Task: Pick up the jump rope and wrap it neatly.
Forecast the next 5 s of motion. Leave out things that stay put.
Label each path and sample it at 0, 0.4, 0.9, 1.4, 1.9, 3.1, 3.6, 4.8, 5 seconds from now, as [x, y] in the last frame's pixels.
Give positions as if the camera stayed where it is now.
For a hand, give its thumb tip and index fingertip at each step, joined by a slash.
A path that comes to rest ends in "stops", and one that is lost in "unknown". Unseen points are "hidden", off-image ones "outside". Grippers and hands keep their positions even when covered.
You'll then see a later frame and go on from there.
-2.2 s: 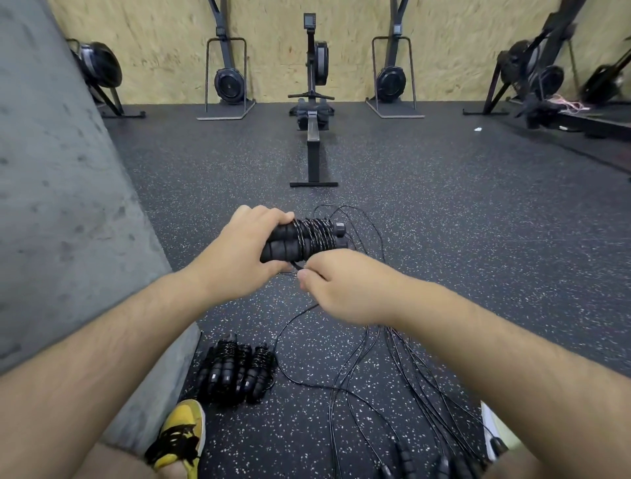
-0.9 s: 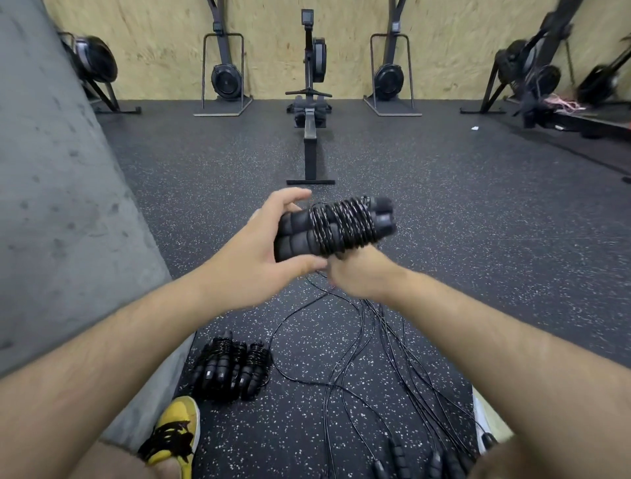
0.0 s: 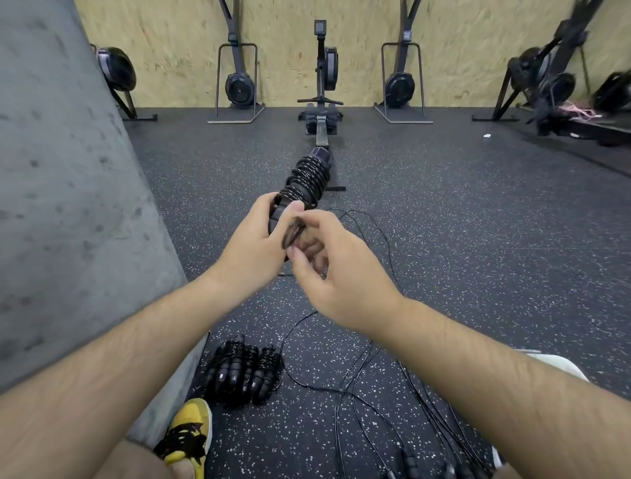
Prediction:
black jump rope coiled around its handles: [304, 190] [314, 188] [292, 196] [292, 192] [289, 193] [273, 186] [255, 197] [250, 304] [259, 335]
left hand: [297, 205]/[295, 196] [301, 229]/[322, 180] [271, 181]/[285, 154] [273, 176]/[285, 150] [286, 182]/[279, 152] [275, 184]/[257, 149] [259, 198]/[246, 167] [242, 317]/[241, 293] [249, 347]/[251, 327]
right hand: [293, 251]/[292, 224] [294, 234]/[292, 194] [346, 214]/[332, 183] [324, 224]/[314, 208] [316, 224]/[308, 212] [303, 224]/[303, 222] [274, 213]/[266, 207] [250, 318]/[260, 299] [258, 347]/[273, 332]

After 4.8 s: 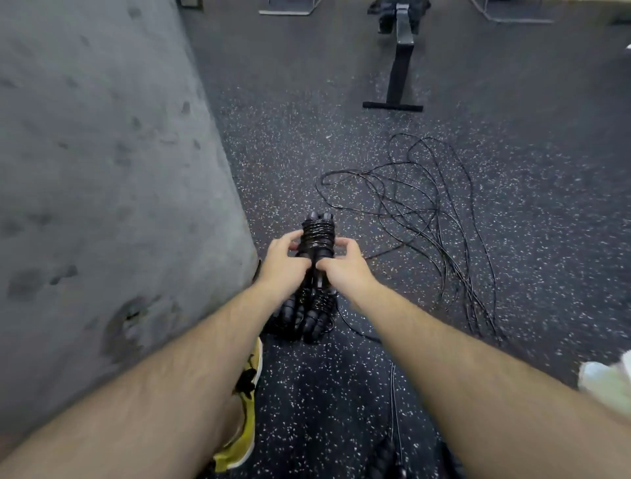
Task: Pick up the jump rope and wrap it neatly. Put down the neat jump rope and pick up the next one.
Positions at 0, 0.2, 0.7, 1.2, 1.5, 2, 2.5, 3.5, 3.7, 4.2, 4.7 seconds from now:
black jump rope coiled around its handles: [317, 247] [319, 280] [310, 294] stops
black jump rope with foam handles: [385, 252] [385, 252] [385, 252] [385, 252] [418, 371] [424, 378] [433, 374] [408, 365] [405, 365] [398, 363] [388, 360]
black jump rope with foam handles: hidden hidden hidden outside outside outside outside outside outside outside [423, 467]
left hand: [309, 264]/[307, 233] [309, 294]/[312, 270] [300, 303]/[297, 286] [376, 344]/[377, 351] [403, 376]/[391, 366] [386, 384]/[380, 385] [408, 383]/[425, 397] [401, 345]/[404, 344] [399, 349]/[402, 346] [385, 351]/[394, 350] [381, 333]/[386, 333]
right hand: [319, 266]/[331, 243] [320, 295]/[336, 279] [311, 306]/[320, 295] [381, 337]/[377, 330] [433, 388]/[430, 366] [406, 378]/[399, 382] [410, 343]/[405, 350] [405, 345]/[399, 345] [402, 350]/[392, 347] [445, 344]/[438, 340] [453, 333]/[445, 332]

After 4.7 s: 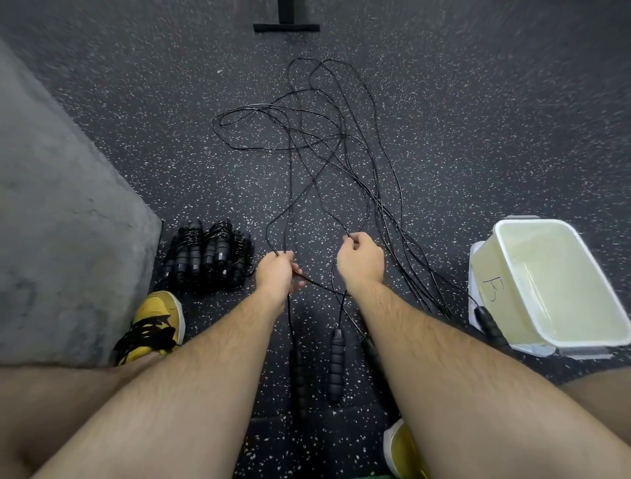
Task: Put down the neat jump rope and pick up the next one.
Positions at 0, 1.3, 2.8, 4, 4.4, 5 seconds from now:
black jump rope with foam handles: [288, 277] [323, 240] [327, 215] [326, 187] [262, 188] [263, 210]
black jump rope with foam handles: [337, 360] [354, 304] [349, 358] [373, 357] [362, 340] [356, 339]
left hand: [288, 257]/[293, 256] [316, 210]/[330, 221] [323, 165]/[338, 165] [308, 143]/[315, 145] [228, 131]/[249, 126] [282, 169]/[294, 167]
right hand: [352, 239]/[346, 239] [326, 260]/[318, 251] [349, 211]/[337, 224] [356, 151]/[356, 161] [441, 58]/[437, 70] [296, 113]/[310, 164]

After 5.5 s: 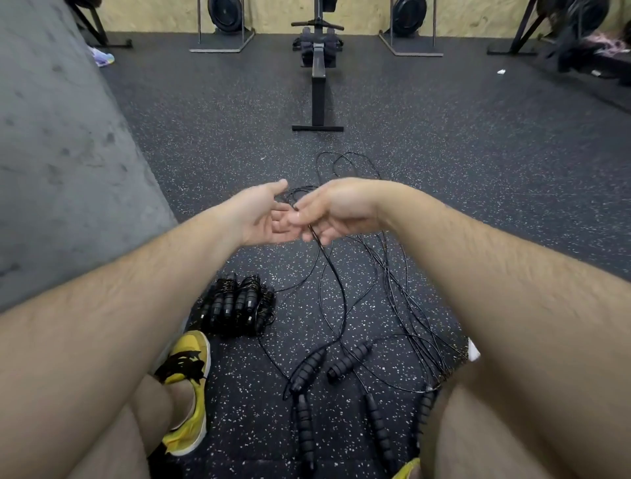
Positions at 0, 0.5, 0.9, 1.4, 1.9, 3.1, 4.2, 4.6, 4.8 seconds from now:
black jump rope with foam handles: [320, 247] [326, 270] [323, 285] [323, 248] [290, 235] [303, 214] [284, 209] [287, 195] [292, 196]
left hand: [289, 189]/[297, 214] [328, 279]/[342, 279] [291, 227]/[308, 240] [321, 245]/[333, 249] [302, 170]/[313, 174] [272, 132]/[286, 162] [288, 161]/[294, 173] [290, 145]/[304, 169] [299, 193]/[307, 203]
right hand: [292, 221]/[288, 232] [315, 226]/[314, 243] [320, 280]/[316, 293] [313, 186]/[306, 197] [312, 167]/[298, 188] [289, 188]/[281, 174] [303, 164]/[295, 152] [284, 161]/[282, 167] [308, 143]/[303, 142]

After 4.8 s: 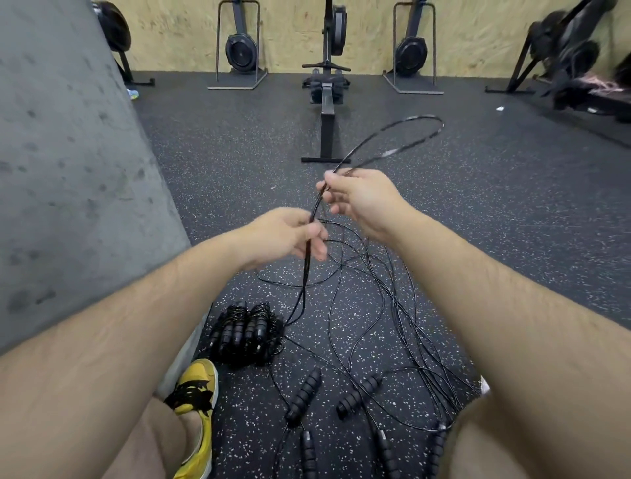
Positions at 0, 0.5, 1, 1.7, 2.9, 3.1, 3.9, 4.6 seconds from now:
black jump rope with foam handles: [311, 232] [303, 239] [319, 241] [321, 253] [321, 264] [322, 259] [323, 277] [324, 280]
left hand: [317, 229]/[324, 238] [308, 162]/[319, 178] [317, 212]/[326, 215] [324, 211]/[329, 222] [323, 187]/[327, 201] [325, 202]/[326, 214] [326, 202]/[334, 208] [326, 215]/[335, 221]
right hand: [327, 184]/[322, 183] [296, 225]/[309, 234] [337, 210]/[324, 203] [345, 184]/[327, 178] [319, 239]/[330, 238] [330, 204]/[339, 207] [315, 248]/[324, 255] [348, 203]/[348, 206]

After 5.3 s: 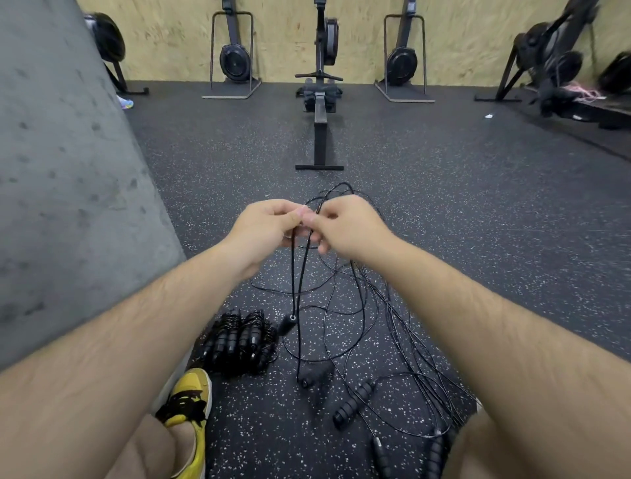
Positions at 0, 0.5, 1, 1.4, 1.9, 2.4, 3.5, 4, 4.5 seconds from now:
black jump rope with foam handles: [311, 277] [309, 282] [297, 280] [296, 274] [313, 275] [306, 270] [313, 272] [315, 273] [311, 255]
left hand: [303, 213]/[310, 218] [297, 214]/[304, 216] [292, 198]/[298, 203] [294, 200]/[300, 203] [304, 240]/[310, 240] [302, 186]/[312, 190] [305, 218]/[315, 217] [321, 244]/[324, 252] [300, 191]/[305, 198]
right hand: [307, 216]/[316, 235] [318, 216]/[317, 217] [289, 238]/[293, 244] [284, 219]/[289, 232] [310, 175]/[313, 192] [295, 223]/[309, 234] [302, 205]/[309, 216] [311, 183]/[312, 192] [295, 248]/[300, 249]

